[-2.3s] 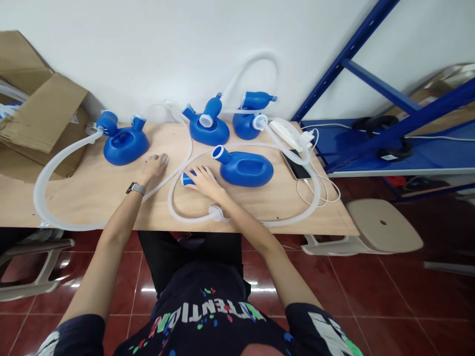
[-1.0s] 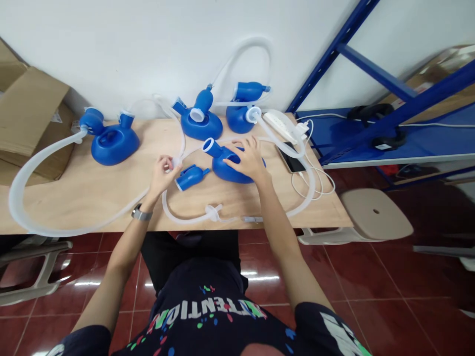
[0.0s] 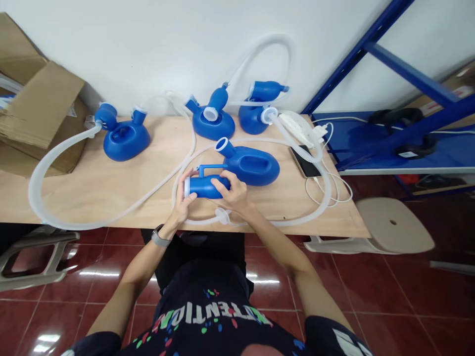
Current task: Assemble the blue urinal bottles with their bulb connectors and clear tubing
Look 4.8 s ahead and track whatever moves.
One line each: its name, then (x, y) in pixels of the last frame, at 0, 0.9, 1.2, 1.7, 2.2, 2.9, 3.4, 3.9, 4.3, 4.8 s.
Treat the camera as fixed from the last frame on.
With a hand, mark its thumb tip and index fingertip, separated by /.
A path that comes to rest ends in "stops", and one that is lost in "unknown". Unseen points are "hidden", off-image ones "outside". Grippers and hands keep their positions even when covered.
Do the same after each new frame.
blue urinal bottle: (251, 166) (251, 166) (251, 166) (251, 166) (251, 166) (251, 166) (251, 166) (247, 163) (240, 166) (239, 168)
blue bulb connector: (207, 186) (204, 188) (207, 188) (207, 191) (208, 193) (197, 178) (206, 165) stops
clear tube with white cap: (321, 168) (321, 168) (321, 168) (321, 168) (321, 168) (321, 168) (323, 171) (320, 163) (317, 165) (312, 159)
left hand: (194, 192)/(191, 168) (204, 188)/(203, 186) (204, 182)/(201, 188) (203, 186)/(203, 189) (205, 187)/(205, 189) (198, 182)/(191, 170) (217, 203)/(213, 175) (192, 159)/(192, 142) (214, 145)/(217, 139) (220, 156)/(222, 146)
right hand: (205, 192)/(206, 181) (199, 187)/(200, 183) (207, 185)/(205, 180) (208, 184)/(208, 181) (209, 186)/(210, 186) (218, 190)/(215, 172) (227, 204)/(224, 207) (250, 160)/(253, 152) (250, 158)/(250, 151) (248, 159)/(249, 154)

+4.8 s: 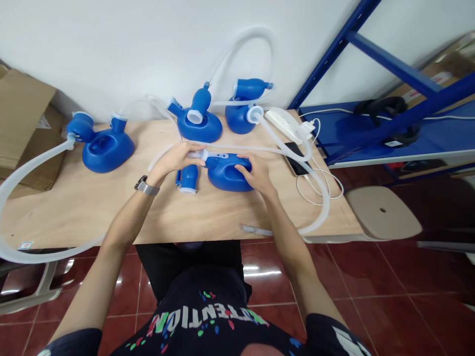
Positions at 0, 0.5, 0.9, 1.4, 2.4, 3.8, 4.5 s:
blue bulb connector: (189, 177) (189, 177) (189, 177) (189, 177) (189, 177) (174, 194) (160, 231)
clear tube with white cap: (298, 161) (296, 162) (302, 162) (298, 157) (294, 158) (289, 164) (285, 172)
left hand: (205, 163)/(207, 152) (204, 162)/(206, 148) (209, 172)/(199, 154) (205, 161)/(196, 149) (204, 161)/(196, 151) (174, 201)/(171, 187) (164, 218)/(162, 207)
right hand: (235, 164)/(236, 157) (234, 164)/(235, 159) (232, 165)/(233, 159) (228, 168)/(228, 163) (208, 164)/(217, 162) (237, 220)/(231, 212) (216, 212)/(210, 203)

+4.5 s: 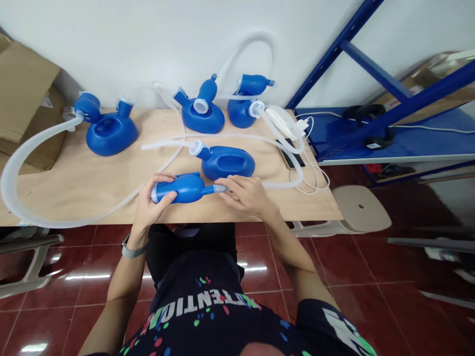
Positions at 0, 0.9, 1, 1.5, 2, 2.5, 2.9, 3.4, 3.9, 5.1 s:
blue bulb connector: (182, 188) (181, 199) (182, 199) (173, 183) (185, 189) (187, 191) (184, 194) (195, 199) (190, 203) (181, 202)
clear tube with white cap: (286, 153) (274, 147) (273, 147) (281, 150) (283, 154) (286, 156) (277, 148) (286, 136) (282, 134) (286, 150)
left hand: (175, 191)/(172, 183) (185, 212)/(173, 201) (185, 214)/(172, 203) (171, 192)/(159, 188) (182, 197)/(174, 191) (183, 197)/(174, 193) (185, 209)/(173, 204) (184, 216)/(188, 224) (175, 218)/(179, 227) (180, 211)/(171, 206)
right hand: (221, 190)/(215, 183) (217, 212)/(214, 206) (217, 212)/(214, 205) (231, 193)/(216, 193) (214, 190)/(208, 190) (213, 193)/(213, 195) (211, 195)/(210, 200) (217, 201)/(217, 200) (207, 204)/(210, 204) (207, 190)/(202, 194)

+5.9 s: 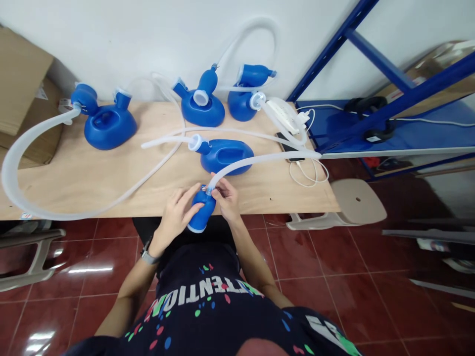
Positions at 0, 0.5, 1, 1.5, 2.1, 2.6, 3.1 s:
blue urinal bottle: (226, 156) (226, 156) (226, 156) (226, 156) (226, 172) (210, 175) (183, 203)
blue bulb connector: (202, 210) (210, 214) (215, 213) (200, 186) (222, 159) (218, 173) (168, 200)
clear tube with white cap: (298, 148) (302, 141) (306, 141) (318, 142) (328, 130) (330, 150) (289, 220)
left hand: (198, 204)/(198, 187) (204, 193)/(211, 189) (206, 192)/(210, 185) (197, 204)/(190, 189) (223, 169)/(211, 163) (226, 199)/(198, 167) (180, 205)/(135, 190)
right hand: (209, 189)/(208, 177) (198, 210)/(222, 171) (204, 212)/(221, 182) (207, 180)/(210, 158) (230, 168)/(235, 160) (215, 188)/(224, 176) (189, 227)/(179, 207)

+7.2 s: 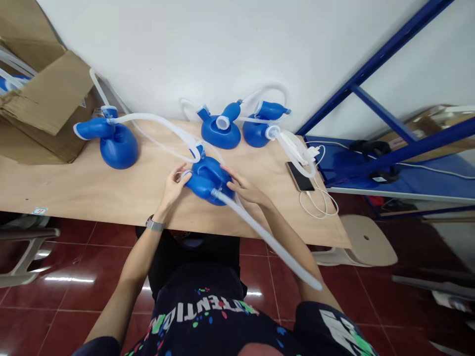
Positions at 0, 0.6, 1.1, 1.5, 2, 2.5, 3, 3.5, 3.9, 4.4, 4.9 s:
blue urinal bottle: (215, 175) (227, 174) stops
blue bulb connector: (202, 186) (210, 207) (218, 198) (210, 194) (211, 196) (211, 193) (215, 203) (215, 202) (216, 208) (229, 204) (220, 190)
clear tube with white cap: (308, 277) (303, 259) (321, 222) (312, 209) (316, 206) (309, 210) (328, 213) (332, 211) (332, 211) (335, 209) (322, 211)
small translucent lid: hidden hidden (202, 194) (196, 190) (195, 192) (196, 189) (202, 200) (202, 199) (195, 202) (168, 178) (180, 175)
white plastic ring: hidden hidden hidden hidden hidden hidden (203, 200) (202, 200) (202, 205) (214, 203) (205, 187)
left hand: (192, 174)/(187, 164) (206, 190)/(204, 189) (211, 193)/(208, 183) (195, 184)/(199, 187) (197, 187)/(199, 189) (199, 185)/(199, 182) (208, 206)/(203, 185) (209, 207)/(205, 189) (196, 199)/(199, 193) (171, 175)/(169, 174) (212, 199)/(204, 200)
right hand: (230, 183)/(221, 172) (235, 251)/(225, 223) (215, 204)/(216, 187) (206, 201)/(206, 186) (206, 204)/(206, 188) (211, 199)/(210, 183) (209, 214)/(211, 194) (213, 214)/(212, 196) (214, 221)/(211, 200) (225, 213)/(225, 192) (217, 198)/(216, 181)

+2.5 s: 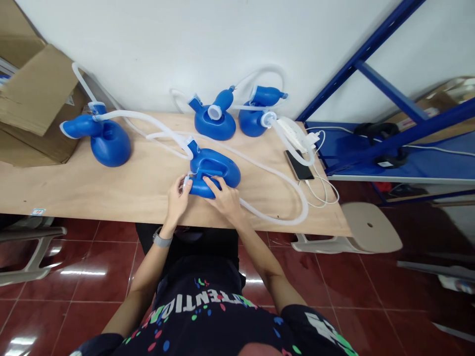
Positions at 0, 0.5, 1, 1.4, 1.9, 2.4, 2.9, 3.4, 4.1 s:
blue urinal bottle: (215, 168) (215, 168) (215, 168) (215, 168) (215, 168) (215, 168) (215, 168) (215, 168) (226, 170)
blue bulb connector: (204, 187) (208, 197) (208, 197) (209, 202) (222, 198) (212, 184) (225, 180) (229, 140) (222, 139)
clear tube with white cap: (303, 200) (322, 203) (326, 200) (325, 200) (329, 198) (316, 201) (329, 185) (300, 198) (316, 196)
small translucent lid: (186, 184) (192, 195) (192, 195) (184, 198) (160, 175) (167, 171) (167, 171) (167, 171) hidden
white plastic ring: hidden (195, 195) (195, 194) (194, 200) (207, 198) (195, 182) (178, 190) (169, 171) hidden
left hand: (190, 180)/(191, 177) (200, 201)/(195, 180) (201, 202)/(197, 183) (187, 194)/(191, 188) (163, 171)/(162, 170) (202, 193)/(195, 195) (182, 196)/(175, 201) (174, 175)/(173, 179) (204, 157)/(210, 148)
right hand: (205, 193)/(203, 178) (202, 208)/(204, 188) (206, 209)/(205, 190) (207, 216)/(203, 194) (219, 207)/(218, 186) (209, 192)/(208, 175) (222, 189)/(219, 172) (222, 146)/(236, 127) (220, 149)/(229, 131)

